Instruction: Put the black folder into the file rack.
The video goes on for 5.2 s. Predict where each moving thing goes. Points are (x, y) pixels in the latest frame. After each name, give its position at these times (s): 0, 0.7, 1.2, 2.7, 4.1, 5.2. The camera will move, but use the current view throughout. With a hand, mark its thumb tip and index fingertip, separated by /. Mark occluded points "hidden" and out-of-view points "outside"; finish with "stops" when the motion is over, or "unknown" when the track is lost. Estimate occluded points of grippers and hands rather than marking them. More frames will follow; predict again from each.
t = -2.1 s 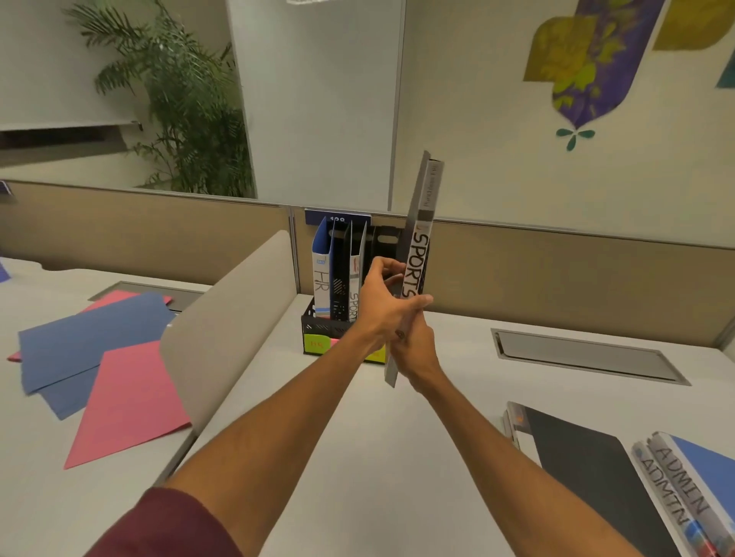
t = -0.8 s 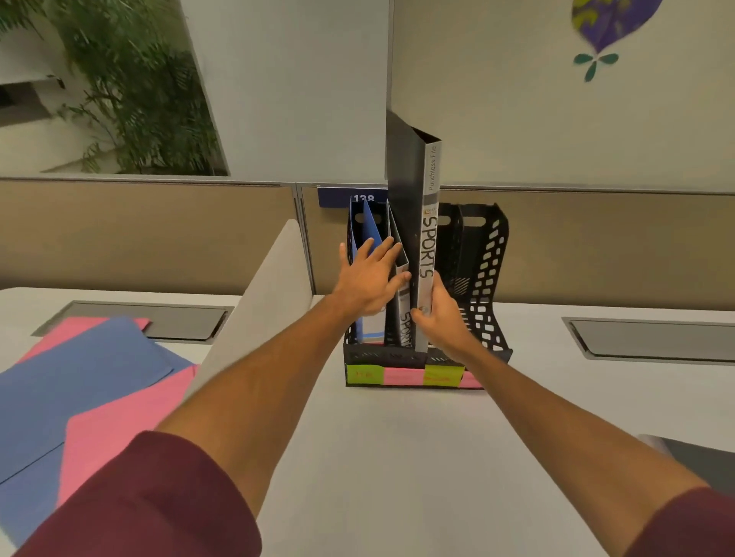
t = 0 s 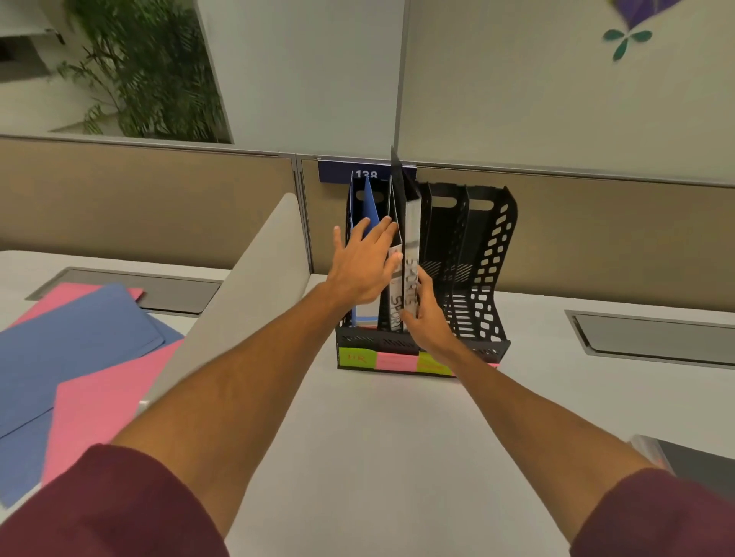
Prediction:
black SPORTS folder: (410, 250) (425, 273) stops
black FINANCE folder: (693, 464) (693, 464) (693, 464) (683, 553) (524, 312) (483, 237)
left hand: (398, 249)/(393, 218) (431, 355)/(397, 306) (502, 527)/(469, 462) outside (651, 454)/(613, 354) (474, 248)/(454, 207)
right hand: (399, 311)/(410, 264) (432, 376)/(442, 333) outside/(530, 481) outside (587, 506)/(626, 374) (487, 326)/(520, 267)

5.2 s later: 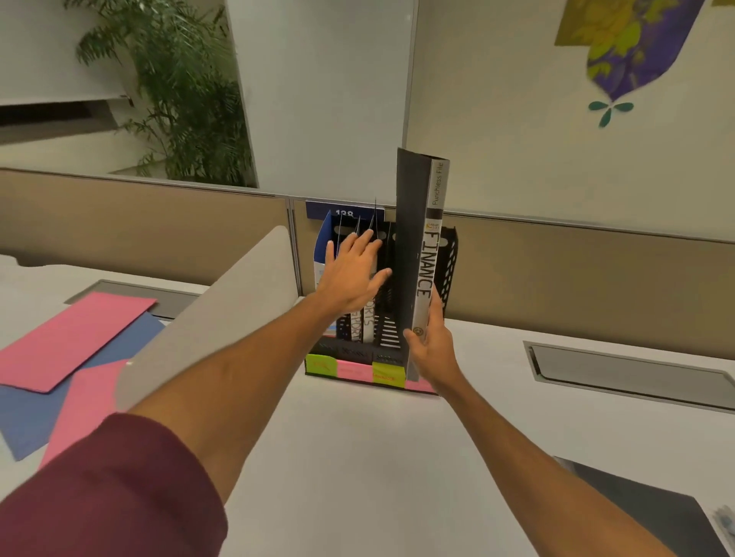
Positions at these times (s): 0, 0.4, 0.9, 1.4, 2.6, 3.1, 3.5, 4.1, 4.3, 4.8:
black FINANCE folder: (421, 264) (412, 258) (407, 251) (397, 271) (393, 282) stops
black FINANCE folder: (649, 505) (649, 505) (649, 505) (649, 505) (649, 505) (649, 505) (649, 505) outside outside (493, 425)
left hand: (389, 265)/(379, 235) (383, 262)/(379, 231) (375, 268)/(368, 232) (375, 270)/(368, 232) (443, 514)/(427, 450) outside/(535, 545) outside outside outside (517, 474)/(499, 453)
right hand: (405, 330)/(430, 283) (399, 319)/(420, 281) (392, 310)/(411, 271) (390, 337)/(401, 293) (465, 547)/(479, 472) outside outside outside outside (519, 520)/(535, 465)

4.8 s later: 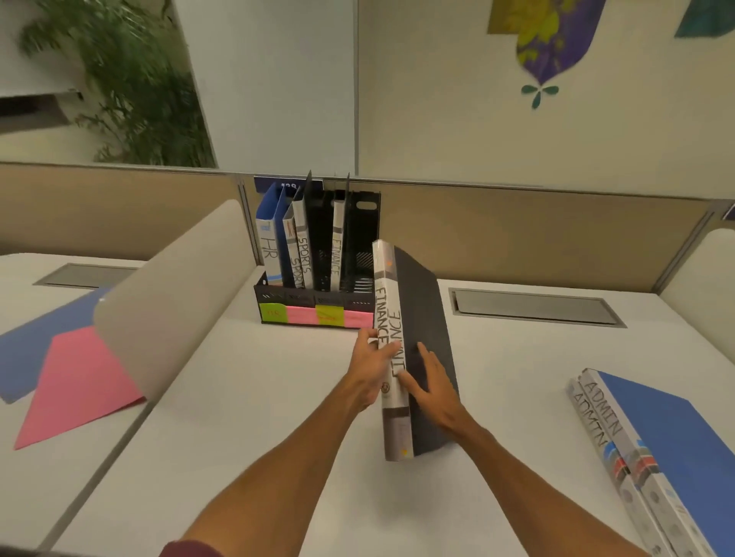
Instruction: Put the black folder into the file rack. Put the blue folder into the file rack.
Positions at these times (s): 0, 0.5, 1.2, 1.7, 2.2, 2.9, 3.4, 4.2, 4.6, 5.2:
black FINANCE folder: (410, 342) (358, 281) (325, 212) (332, 185) (329, 197) (331, 202) (329, 231) (335, 243) stops
left hand: (397, 345)/(388, 336) (368, 298)/(355, 283) (323, 230)/(322, 216) (331, 218)/(324, 193) (301, 215)/(302, 189) (311, 204)/(316, 190) (307, 207)/(313, 191) (331, 317)/(321, 289) (372, 388)/(364, 353) (509, 425)/(482, 391)
right hand: (395, 371)/(417, 345) (333, 322)/(350, 287) (334, 259)/(341, 222) (334, 233)/(352, 198) (328, 238)/(345, 207) (324, 250)/(336, 222) (328, 276)/(333, 249) (335, 327)/(357, 305) (384, 393)/(407, 361) (535, 437)/(549, 406)

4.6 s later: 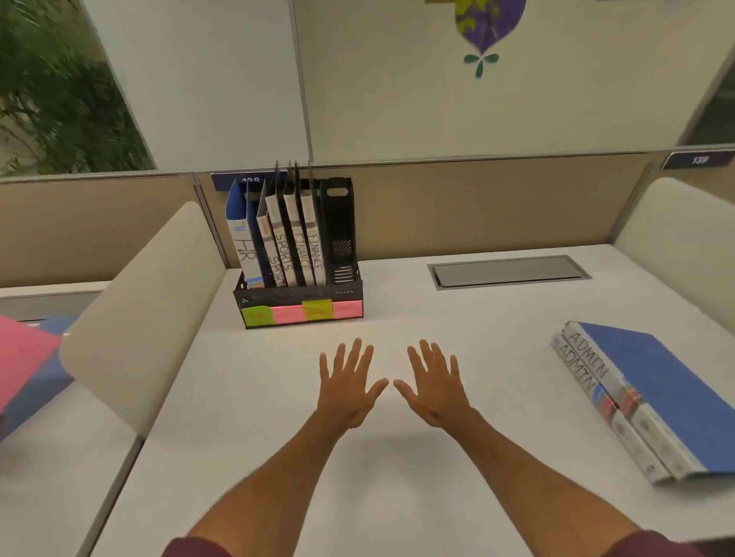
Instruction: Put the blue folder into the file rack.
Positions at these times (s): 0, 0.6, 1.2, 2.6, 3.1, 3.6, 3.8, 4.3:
blue ADMIN folder: (655, 390) (655, 390) (662, 397) (488, 303) (399, 271) (361, 253) (361, 241) (352, 209)
left hand: (384, 376)/(368, 342) (516, 387)/(485, 360) (622, 373)/(582, 375) (500, 308)/(471, 292) (423, 284)/(383, 261) (380, 250)/(358, 234) (382, 236)/(352, 219) (316, 202)/(307, 187)
right hand: (400, 379)/(411, 343) (540, 393)/(546, 363) (671, 393)/(685, 382) (503, 316)/(498, 296) (395, 313)/(407, 259) (349, 311)/(364, 243) (346, 295)/(361, 236) (344, 262)/(360, 209)

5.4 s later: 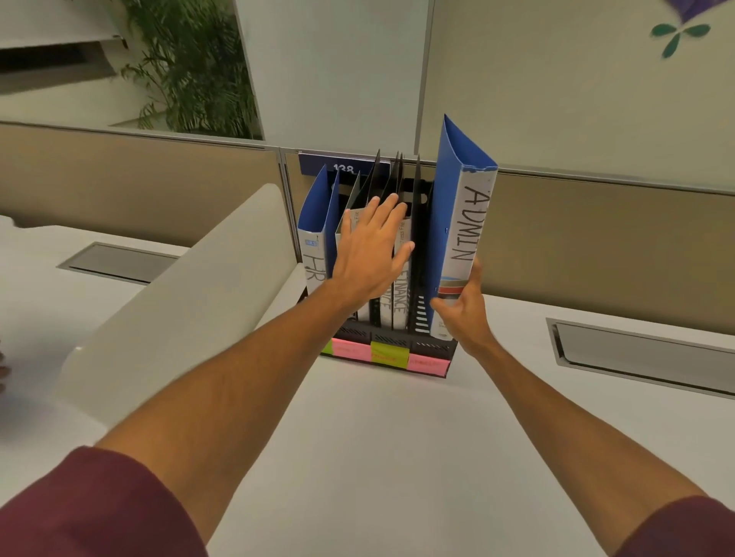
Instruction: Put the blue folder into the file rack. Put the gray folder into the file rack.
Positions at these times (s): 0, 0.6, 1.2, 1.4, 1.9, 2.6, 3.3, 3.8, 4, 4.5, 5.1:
blue ADMIN folder: (459, 235) (464, 231) (473, 223) (472, 227) (452, 254) (444, 266) stops
left hand: (411, 239)/(401, 198) (410, 240)/(397, 198) (409, 242)/(397, 200) (409, 241)/(397, 200) (409, 242)/(396, 199) (418, 337)/(396, 277) outside/(509, 549) outside outside outside outside
right hand: (431, 299)/(463, 249) (433, 298)/(464, 258) (442, 295)/(474, 261) (441, 304)/(472, 271) (427, 326)/(452, 290) (446, 386)/(474, 348) outside outside outside outside outside

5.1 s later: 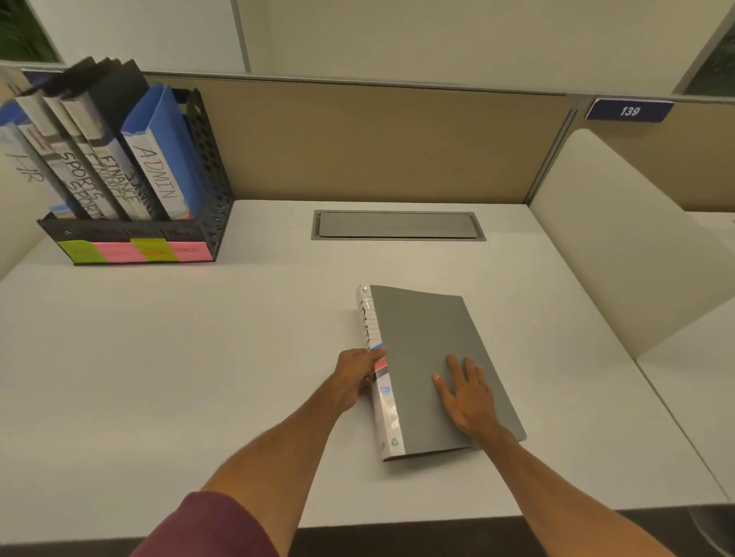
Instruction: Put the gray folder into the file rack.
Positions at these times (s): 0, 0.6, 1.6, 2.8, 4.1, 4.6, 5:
gray ADMIN folder: (433, 368) (318, 288) (228, 167) (219, 146) (225, 158) (223, 139) (234, 137)
left hand: (386, 353)/(382, 358) (260, 298)/(238, 281) (83, 164)/(69, 140) (117, 139)/(119, 121) (108, 139)/(113, 134) stops
right hand: (437, 376)/(451, 355) (277, 309)/(299, 281) (111, 222)/(138, 163) (137, 176)/(152, 126) (150, 176)/(168, 140) (146, 174)/(157, 138) (159, 174)/(173, 143)

